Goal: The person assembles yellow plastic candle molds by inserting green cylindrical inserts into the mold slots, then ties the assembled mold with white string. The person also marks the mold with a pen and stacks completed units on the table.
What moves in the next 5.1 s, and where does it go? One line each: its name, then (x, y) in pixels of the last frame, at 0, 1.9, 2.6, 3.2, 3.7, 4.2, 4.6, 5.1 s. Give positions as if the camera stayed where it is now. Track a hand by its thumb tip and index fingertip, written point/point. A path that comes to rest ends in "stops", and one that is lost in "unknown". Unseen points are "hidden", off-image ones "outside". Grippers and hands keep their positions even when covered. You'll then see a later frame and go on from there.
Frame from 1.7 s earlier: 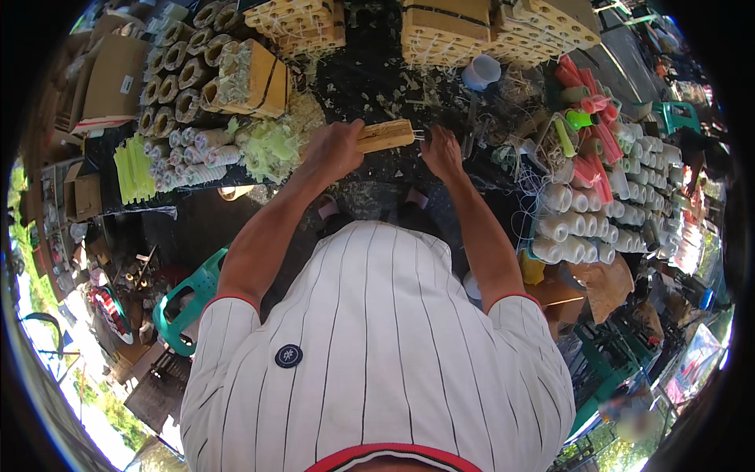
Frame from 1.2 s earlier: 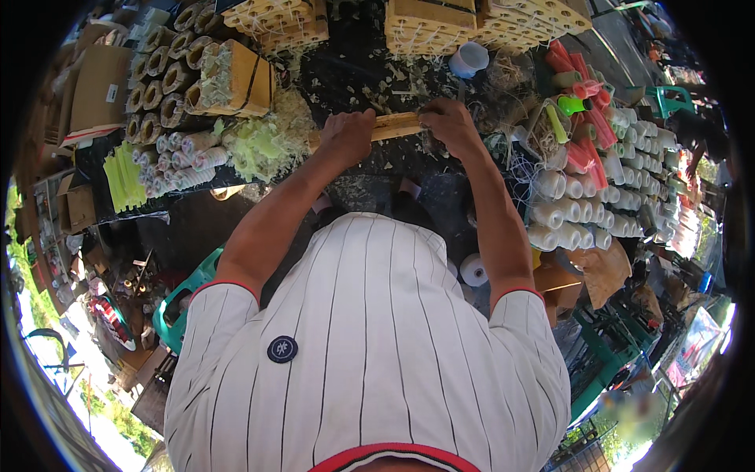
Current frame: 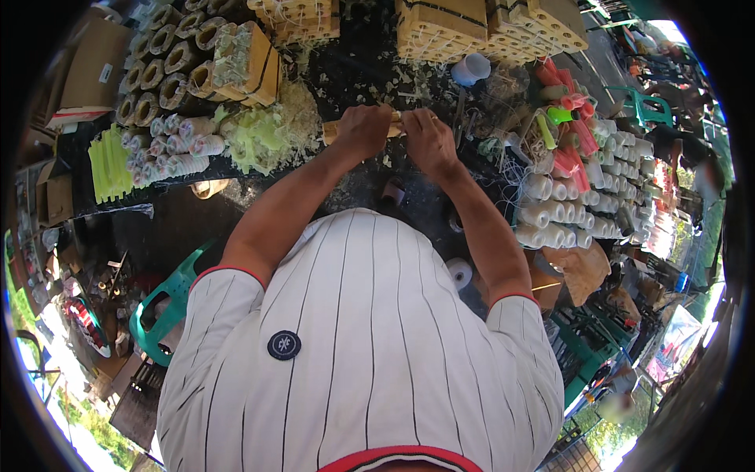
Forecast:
yellow candle mold: (372, 126) outside outside stops
yellow candle mold: (244, 78) (244, 78) (226, 78) (237, 81) (234, 63) (246, 58) (246, 63) (258, 77)
yellow candle mold: (251, 57) (251, 57) (236, 48) (248, 42) (254, 38) (282, 44) (279, 55) (293, 62)
left hand: (378, 131)/(380, 121) (293, 216)/(274, 193) (227, 52)/(213, 39) (253, 49)/(249, 30) (234, 55)/(233, 48) (251, 84)/(267, 88) (256, 87)/(269, 90) (254, 93)/(268, 97)
right hand: (405, 126)/(405, 113) (486, 13)/(493, 16) (226, 104)/(242, 43) (242, 88)/(250, 38) (251, 82)/(262, 36) (260, 82)/(288, 39) (235, 44)/(268, 23) (257, 58)/(290, 26)

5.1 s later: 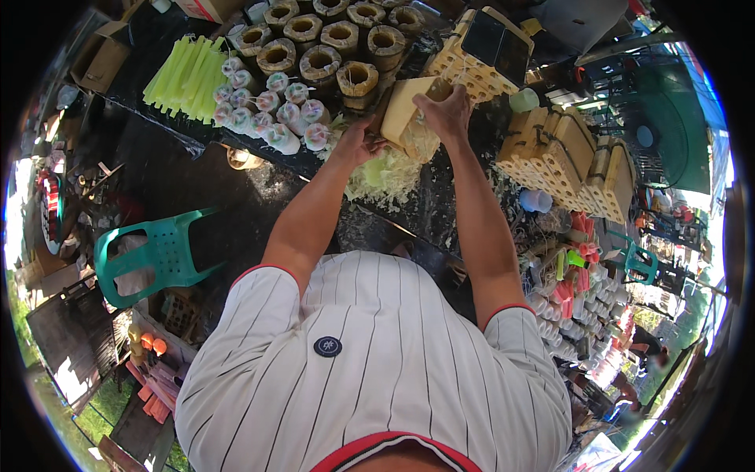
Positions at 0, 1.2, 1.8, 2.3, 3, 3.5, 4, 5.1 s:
yellow candle mold: (407, 116) (468, 183) (488, 187) (499, 176) (506, 190) (507, 196) (499, 193) (437, 167)
yellow candle mold: (427, 118) (474, 161) (487, 167) (493, 160) (494, 165) (488, 162) (483, 164) (492, 217)
light green candle stick: hidden (445, 107) (480, 120) (429, 109) hidden hidden hidden hidden
left hand: (374, 116)/(378, 126) (452, 121)/(449, 114) (488, 151)/(472, 135) (421, 125)/(415, 137) (492, 152)/(479, 122) (495, 152)/(477, 139) (491, 153)/(483, 136) (379, 142)/(383, 138)
right hand: (417, 99)/(452, 91) (441, 213)/(488, 195) (450, 211)/(480, 202) (472, 188)/(515, 169) (505, 198)/(515, 189) (495, 231)/(506, 235) (478, 230)/(501, 233) (505, 237)/(509, 228)

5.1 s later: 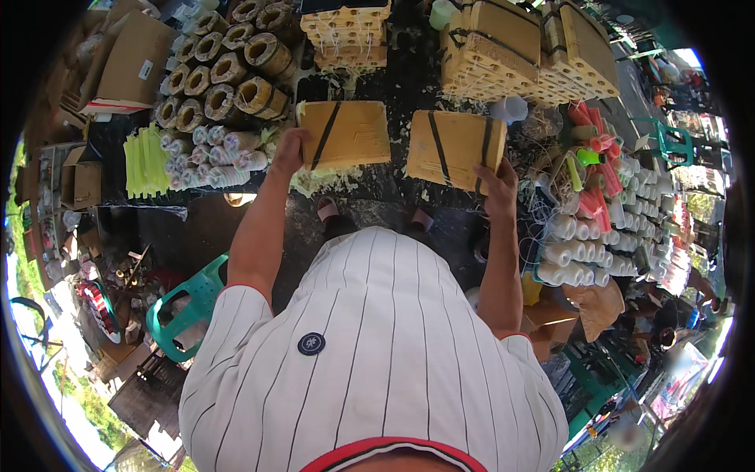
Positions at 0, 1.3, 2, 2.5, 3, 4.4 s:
yellow candle mold: (344, 133) (397, 136) (397, 136) (397, 136) (397, 136) (458, 176)
yellow candle mold: (454, 149) (396, 155) (370, 158) (338, 122) (349, 120) (348, 123)
black rubber band: (485, 147) (437, 136) (464, 113) hidden hidden hidden
left hand: (307, 135)/(312, 128) (384, 173)/(380, 159) (345, 168)/(344, 153) (315, 131)/(315, 129) (339, 120)/(310, 107) (423, 201)/(414, 177)
right hand: (474, 165)/(478, 152) (457, 166)/(462, 156) (467, 116)/(477, 115) (499, 109)/(510, 107) (533, 86)/(529, 94) (503, 120)/(509, 105)

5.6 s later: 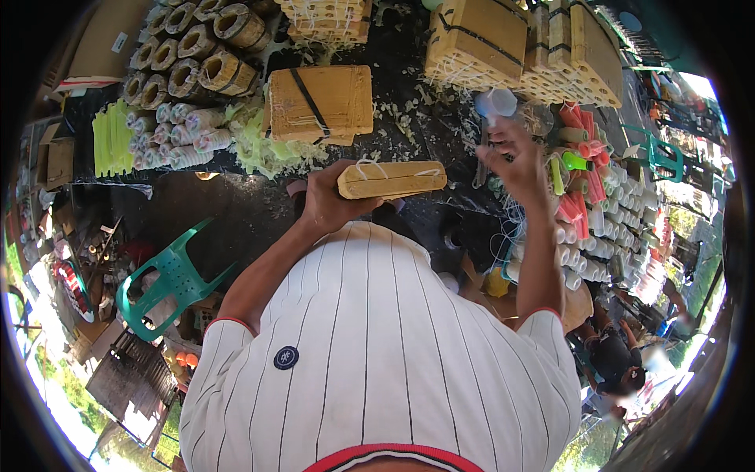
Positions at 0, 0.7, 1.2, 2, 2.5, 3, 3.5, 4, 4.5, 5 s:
yellow candle mold: (392, 179) (424, 188) (419, 190) (388, 205) (369, 212) (359, 215) (359, 215) (371, 211) (326, 224) (378, 221)
left hand: (378, 199)/(368, 173) (383, 197)/(374, 167) (384, 193)/(373, 168) (382, 197)/(373, 169) (378, 197)/(368, 171) (377, 197)/(367, 169) (379, 194)/(370, 164) (380, 194)/(371, 164) (377, 208)/(374, 185) (372, 196)/(372, 157)
right hand: (479, 150)/(492, 116) (417, 204)/(440, 174) (395, 202)/(431, 161) (379, 207)/(401, 172) (383, 214)/(402, 184) (369, 222)/(381, 188) (368, 215)/(381, 176) (382, 213)/(391, 181) (382, 214)/(384, 197) (443, 213)/(495, 151)

